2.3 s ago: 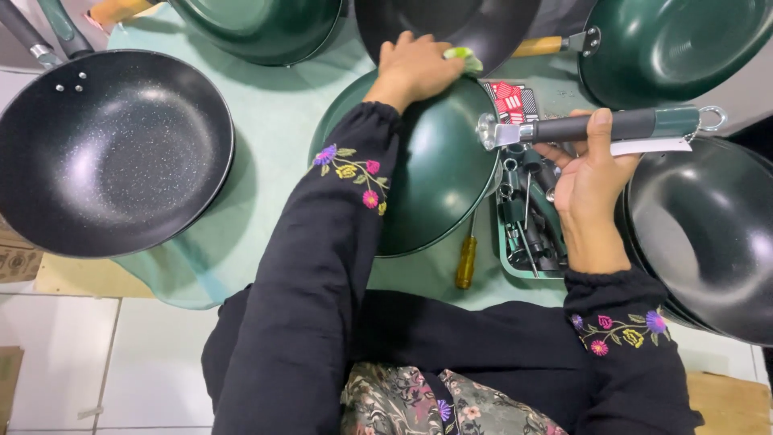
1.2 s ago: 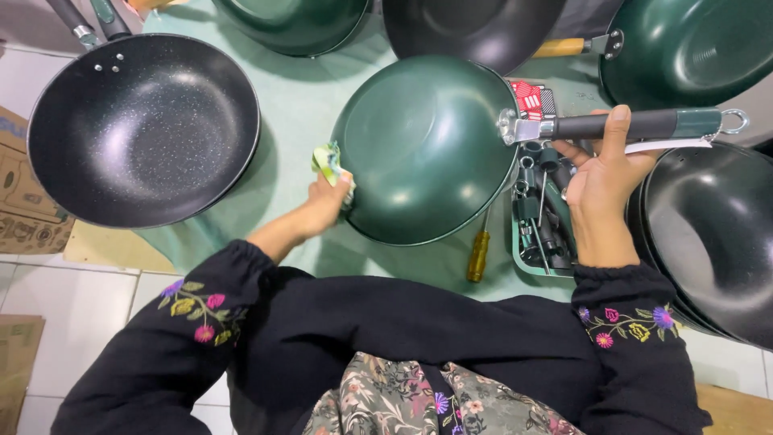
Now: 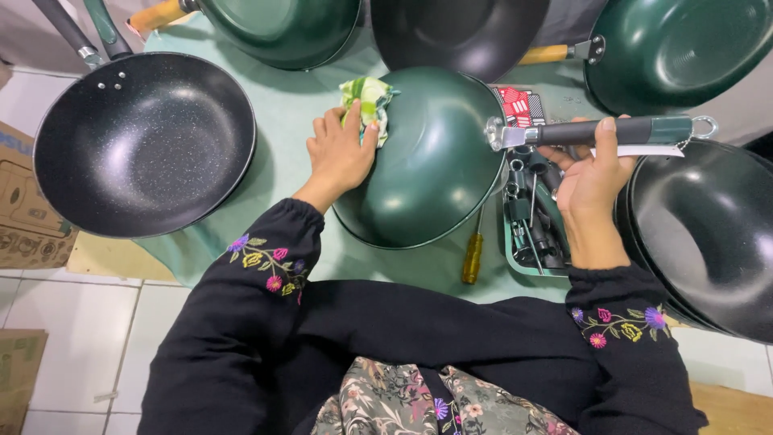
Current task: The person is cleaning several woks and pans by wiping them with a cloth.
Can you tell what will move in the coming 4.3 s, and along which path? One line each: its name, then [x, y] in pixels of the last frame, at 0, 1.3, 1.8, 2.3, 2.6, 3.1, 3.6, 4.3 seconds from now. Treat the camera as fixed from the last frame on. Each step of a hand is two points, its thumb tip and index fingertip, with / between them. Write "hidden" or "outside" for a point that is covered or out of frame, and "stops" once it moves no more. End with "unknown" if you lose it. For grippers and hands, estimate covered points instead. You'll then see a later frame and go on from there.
green and white patterned cloth: [366, 105] [465, 70] [390, 79] [326, 160] [346, 198] [424, 169] [477, 109] [484, 123]
left hand: [374, 128]/[354, 105] [464, 74]/[461, 62] [381, 88]/[383, 76] [325, 169]/[320, 155] [372, 219]/[332, 194] [442, 208]/[438, 152] [508, 138]/[502, 107] [503, 152]/[508, 125]
right hand: [608, 126]/[622, 116] [593, 127]/[620, 116] [595, 120]/[623, 122] [590, 125]/[621, 113] [586, 126]/[628, 113] [590, 128]/[624, 116] [597, 126]/[627, 114] [598, 123]/[636, 112]

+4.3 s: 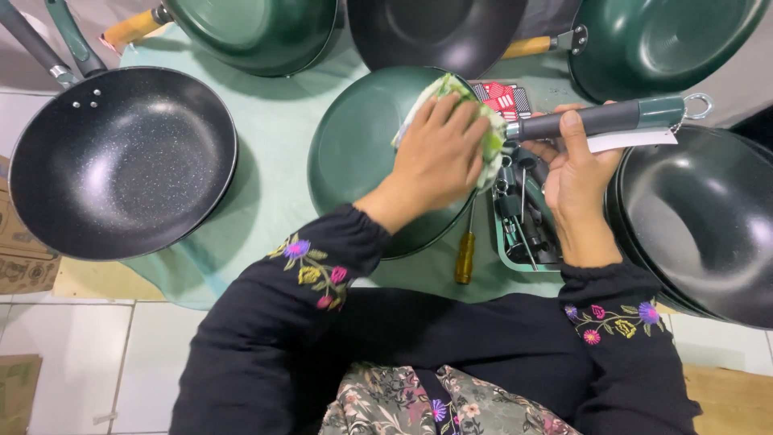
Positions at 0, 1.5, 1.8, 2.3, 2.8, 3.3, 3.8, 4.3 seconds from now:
green and white patterned cloth: [459, 121] [328, 118] [309, 179] [355, 226] [415, 191] [469, 129] [454, 192] [466, 140]
left hand: [479, 149]/[482, 122] [324, 111]/[326, 115] [312, 165]/[307, 166] [370, 259]/[327, 213] [419, 238]/[427, 174] [488, 164]/[489, 118] [455, 233]/[480, 191] [465, 167]/[482, 129]
right hand: [573, 115]/[609, 101] [573, 108]/[602, 111] [572, 108]/[596, 112] [568, 120]/[587, 110] [571, 116]/[590, 114] [575, 113]/[592, 115] [570, 119]/[592, 116] [574, 118]/[608, 104]

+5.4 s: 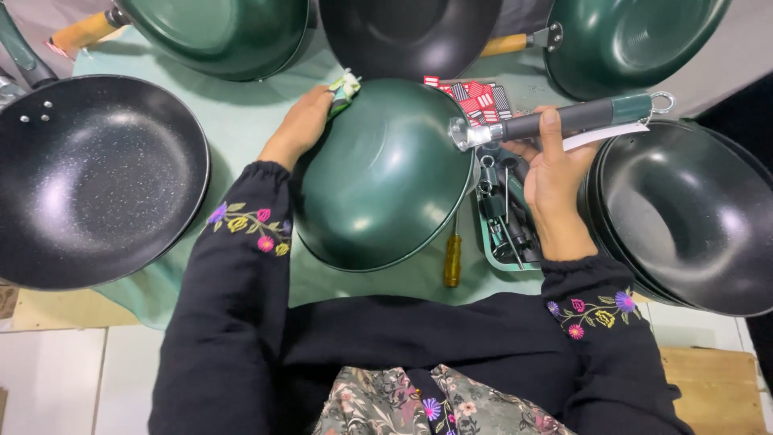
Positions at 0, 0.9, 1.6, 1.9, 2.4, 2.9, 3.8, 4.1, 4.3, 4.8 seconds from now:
green wok with grey handle: [383, 174] [386, 175] [388, 171] [390, 172] [387, 171] [385, 172] [384, 163] stops
green and white patterned cloth: [343, 91] [342, 221] [413, 151] [384, 123] [341, 166] [406, 120] [462, 118] [511, 118] [517, 107] [632, 78]
left hand: [329, 94]/[335, 89] [364, 266]/[318, 218] [426, 186]/[432, 130] [394, 150]/[388, 107] [363, 195]/[341, 154] [425, 153]/[418, 105] [495, 148]/[490, 124] [530, 153]/[537, 110] [532, 136]/[548, 95] [650, 122]/[681, 85]
right hand: [550, 108]/[574, 107] [551, 107]/[567, 112] [555, 110]/[567, 111] [555, 110]/[562, 114] [551, 114]/[576, 111] [554, 114]/[581, 108] [594, 122]/[575, 114] [623, 123]/[583, 102] [601, 126]/[565, 115] [563, 158]/[573, 126]

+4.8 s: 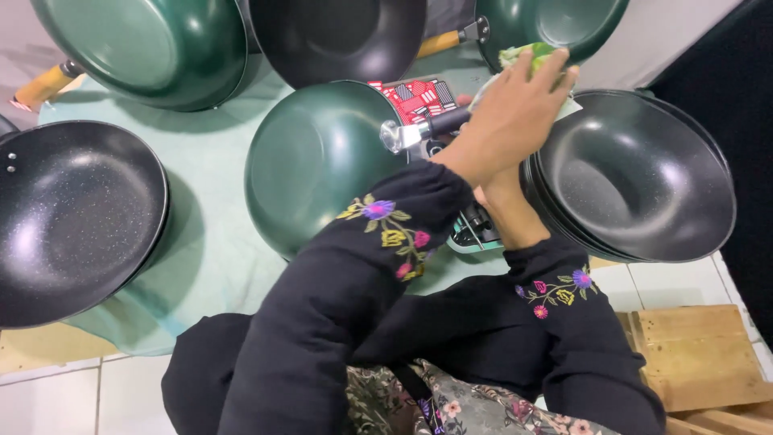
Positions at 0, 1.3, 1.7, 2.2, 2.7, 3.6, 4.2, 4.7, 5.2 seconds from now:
green wok with grey handle: [329, 174] [324, 179] [327, 179] [333, 172] [350, 165] [335, 170] stops
green and white patterned cloth: [529, 65] [560, 91] [494, 117] [457, 113] [569, 89] [441, 122] [412, 175] [402, 113] [416, 149]
left hand: [553, 103]/[571, 66] [563, 90]/[564, 75] [497, 119]/[507, 88] [459, 131]/[470, 91] [550, 117]/[582, 70] [428, 138]/[457, 111] [402, 198]/[424, 177] [416, 137]/[415, 126] [430, 189]/[431, 161]
right hand: [489, 147]/[494, 116] [472, 137]/[490, 113] [460, 133]/[496, 113] [470, 126]/[506, 101] [563, 117]/[532, 100] [487, 115]/[504, 106] [487, 114]/[501, 101] [488, 113]/[500, 111] [488, 118]/[499, 112]

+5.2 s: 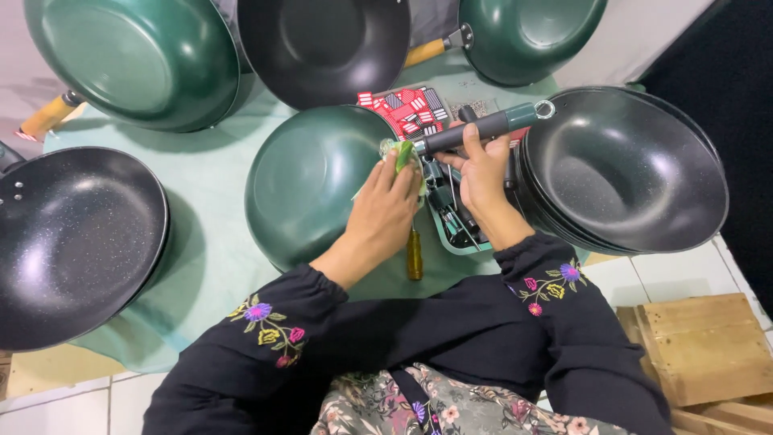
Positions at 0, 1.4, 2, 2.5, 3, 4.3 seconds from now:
green and white patterned cloth: [402, 161] [382, 132] [401, 123] [397, 159] [394, 136] [392, 150]
left hand: [417, 200]/[417, 172] [399, 170]/[397, 145] [412, 148]/[414, 135] [405, 198]/[411, 172] [393, 153]/[397, 142] [395, 176]/[399, 167]

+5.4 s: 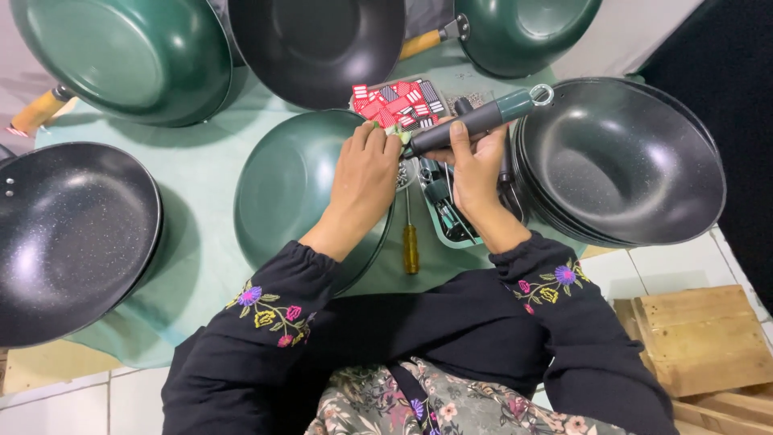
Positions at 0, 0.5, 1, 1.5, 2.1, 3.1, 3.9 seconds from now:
green wok with grey handle: [314, 198] [320, 199] [336, 192] [308, 183] [259, 168] [81, 222] outside
green and white patterned cloth: [396, 137] [406, 187] [385, 230] [366, 268] [366, 268] [366, 268] hidden
left hand: [391, 143]/[393, 145] [424, 208]/[424, 209] [394, 257]/[410, 234] [258, 262]/[224, 205] [198, 266]/[182, 225] [76, 363]/[36, 349] outside
right hand: [460, 123]/[481, 113] [465, 121]/[479, 113] [491, 113]/[520, 100] [458, 97]/[492, 75] [362, 162]/[381, 136] [234, 193]/[227, 160] [121, 209]/[116, 190]

